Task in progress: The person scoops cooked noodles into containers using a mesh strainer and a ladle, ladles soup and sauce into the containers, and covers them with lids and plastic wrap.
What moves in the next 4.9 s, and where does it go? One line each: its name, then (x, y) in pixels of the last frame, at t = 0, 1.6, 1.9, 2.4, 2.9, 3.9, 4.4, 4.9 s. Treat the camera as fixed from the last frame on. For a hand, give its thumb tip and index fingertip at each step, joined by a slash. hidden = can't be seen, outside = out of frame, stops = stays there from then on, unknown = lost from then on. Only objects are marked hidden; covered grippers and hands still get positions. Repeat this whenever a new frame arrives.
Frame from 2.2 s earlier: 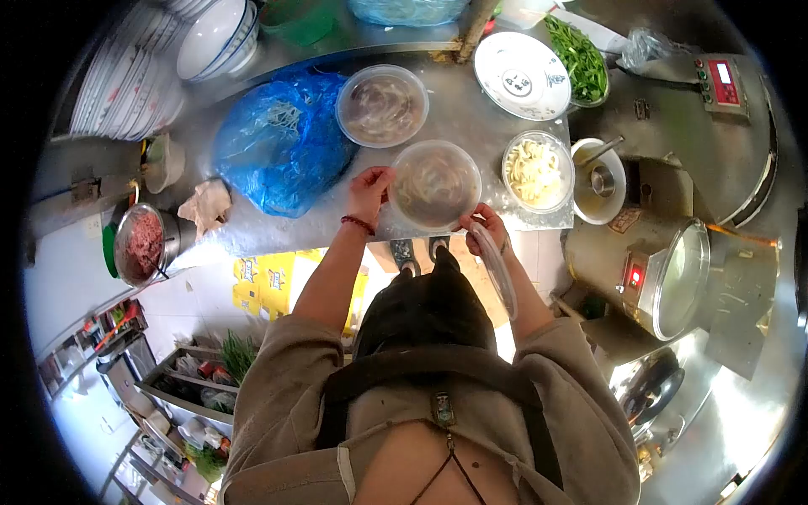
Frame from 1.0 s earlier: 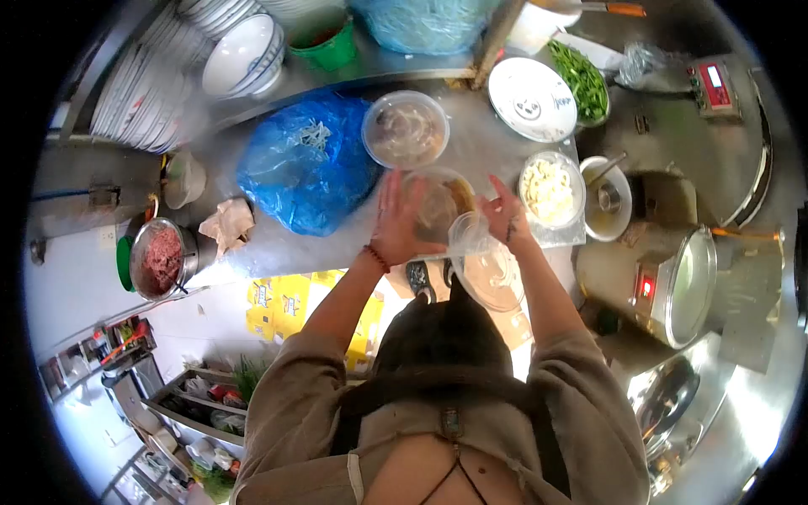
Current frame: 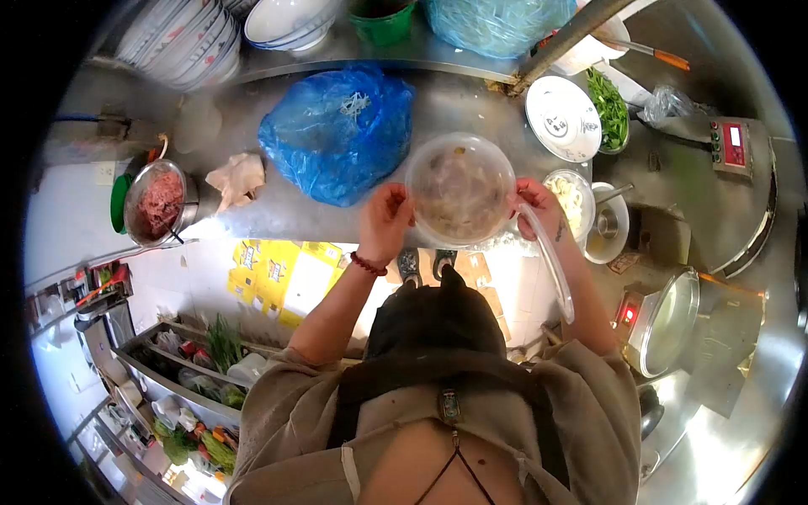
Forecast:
lidded clear tub of brown food: (461, 189) (448, 228) stops
clear round plastic lid: (548, 261) (495, 202) stops
long-handled steel saucepan: hidden (592, 470) (592, 470) (592, 470) (587, 468) (620, 483) (613, 486) (594, 494)
left hand: (411, 197)/(410, 194) (476, 307)/(474, 305) (597, 348)/(596, 346) (612, 288)/(611, 284) (546, 357)/(547, 356) (502, 399)/(503, 396) (568, 418)/(571, 413) (628, 441)/(639, 441)
right hand: (510, 195)/(506, 191) (528, 369)/(529, 364) (548, 417)/(547, 415) (552, 422)/(551, 421) (555, 494)/(554, 495) (582, 503)/(582, 503) (577, 502)/(577, 503) (565, 502)/(565, 502)

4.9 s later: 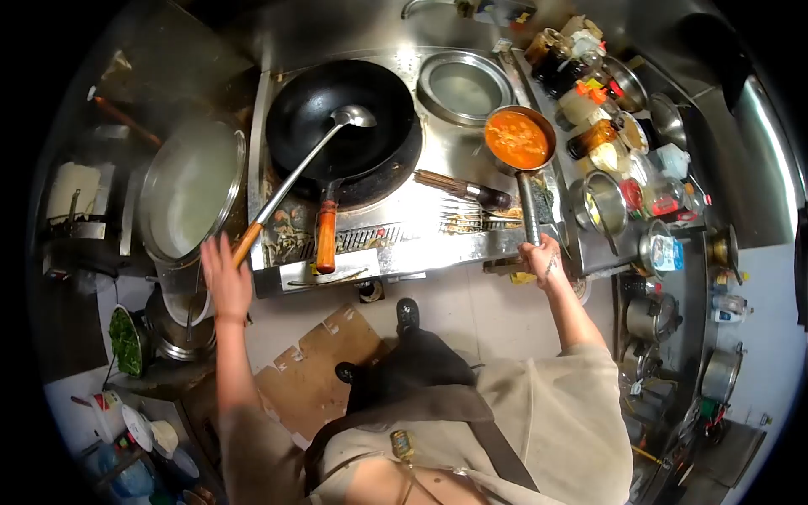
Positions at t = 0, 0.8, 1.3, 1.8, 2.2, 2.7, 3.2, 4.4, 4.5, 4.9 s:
long-handled steel saucepan: (519, 139) (510, 149) (501, 153) (492, 152) (490, 150) (493, 149) (490, 151) (130, 355) (129, 372) (132, 382)
steel ladle with wooden grip: (299, 172) (438, 191) (457, 214) (453, 226) (453, 224) (454, 223) (451, 223) (173, 473) stops
left hand: (242, 264)/(229, 239) (399, 283)/(395, 267) (423, 298)/(414, 281) (422, 308)/(412, 292) (420, 307)/(409, 289) (420, 306)/(409, 289) (412, 312)/(402, 292) outside outside outside/(195, 503)
right hand: (524, 246)/(525, 242) (518, 247)/(521, 244) (509, 249)/(513, 249) (505, 253)/(508, 251) (506, 250)/(510, 247) (508, 248)/(513, 246) (505, 250)/(509, 248) (179, 430)/(179, 425) (169, 426)/(168, 421) (149, 406)/(148, 396)

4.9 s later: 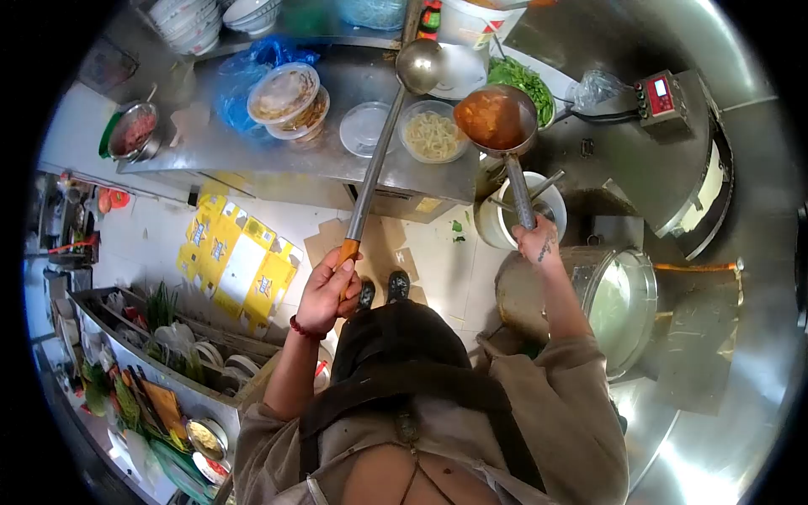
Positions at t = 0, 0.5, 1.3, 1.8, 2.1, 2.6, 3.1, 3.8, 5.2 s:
long-handled steel saucepan: (497, 120) (493, 115) (496, 110) (583, 228) (621, 414) outside outside outside outside
steel ladle with wooden grip: (381, 151) (367, 145) (347, 141) (444, 211) (575, 362) outside outside outside outside
left hand: (349, 261)/(361, 257) (331, 241)/(344, 239) (299, 233)/(314, 235) (359, 290)/(375, 289) (468, 401)/(474, 400) outside outside outside/(511, 500) outside/(506, 504)
right hand: (517, 229)/(523, 228) (516, 219)/(527, 218) (496, 220)/(504, 224) (526, 344)/(527, 344) (541, 475)/(539, 476) outside outside outside outside

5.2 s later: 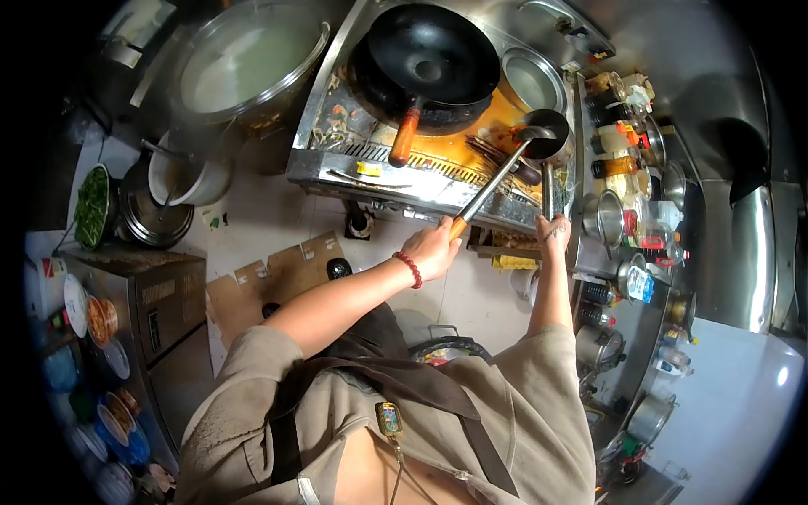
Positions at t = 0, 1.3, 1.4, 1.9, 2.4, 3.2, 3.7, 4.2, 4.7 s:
long-handled steel saucepan: (542, 134) (71, 260) (64, 300) (66, 328) (66, 326) (56, 269) (552, 120) (571, 164) hidden
steel ladle with wooden grip: (496, 178) (93, 383) (99, 412) (108, 430) (106, 420) (87, 389) (225, 153) (469, 112) hidden
left hand: (457, 241)/(448, 230) (157, 452)/(150, 437) (157, 460)/(149, 446) (154, 464)/(150, 454) (152, 457)/(148, 448) (143, 442)/(139, 430) (217, 323)/(219, 293) (409, 146)/(414, 136) (645, 315)/(651, 306)
right hand: (536, 216)/(553, 218) (136, 303)/(145, 296) (115, 316)/(124, 308) (93, 322)/(90, 303) (92, 316)/(85, 302) (118, 320)/(129, 312) (525, 212)/(529, 219) (554, 223)/(559, 222) (547, 404)/(548, 402)

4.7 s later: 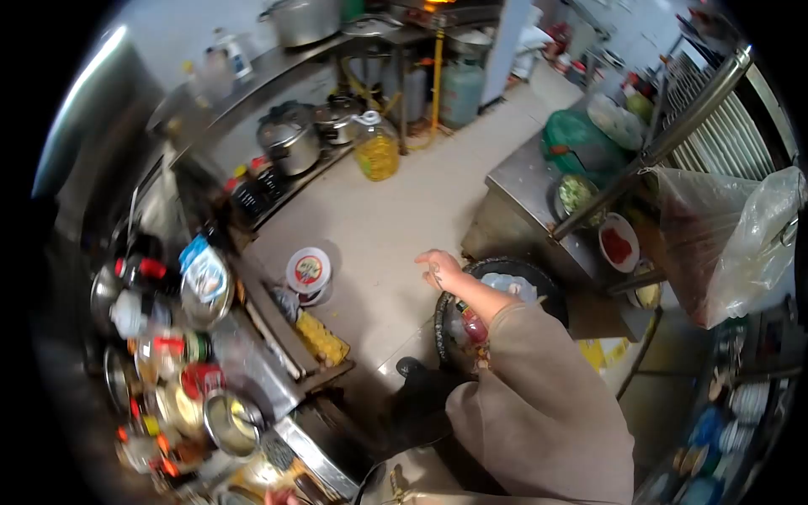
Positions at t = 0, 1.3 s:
left hand: (292, 502)/(269, 494) (451, 41)/(454, 38)
right hand: (426, 269)/(422, 267) (575, 88)/(575, 89)

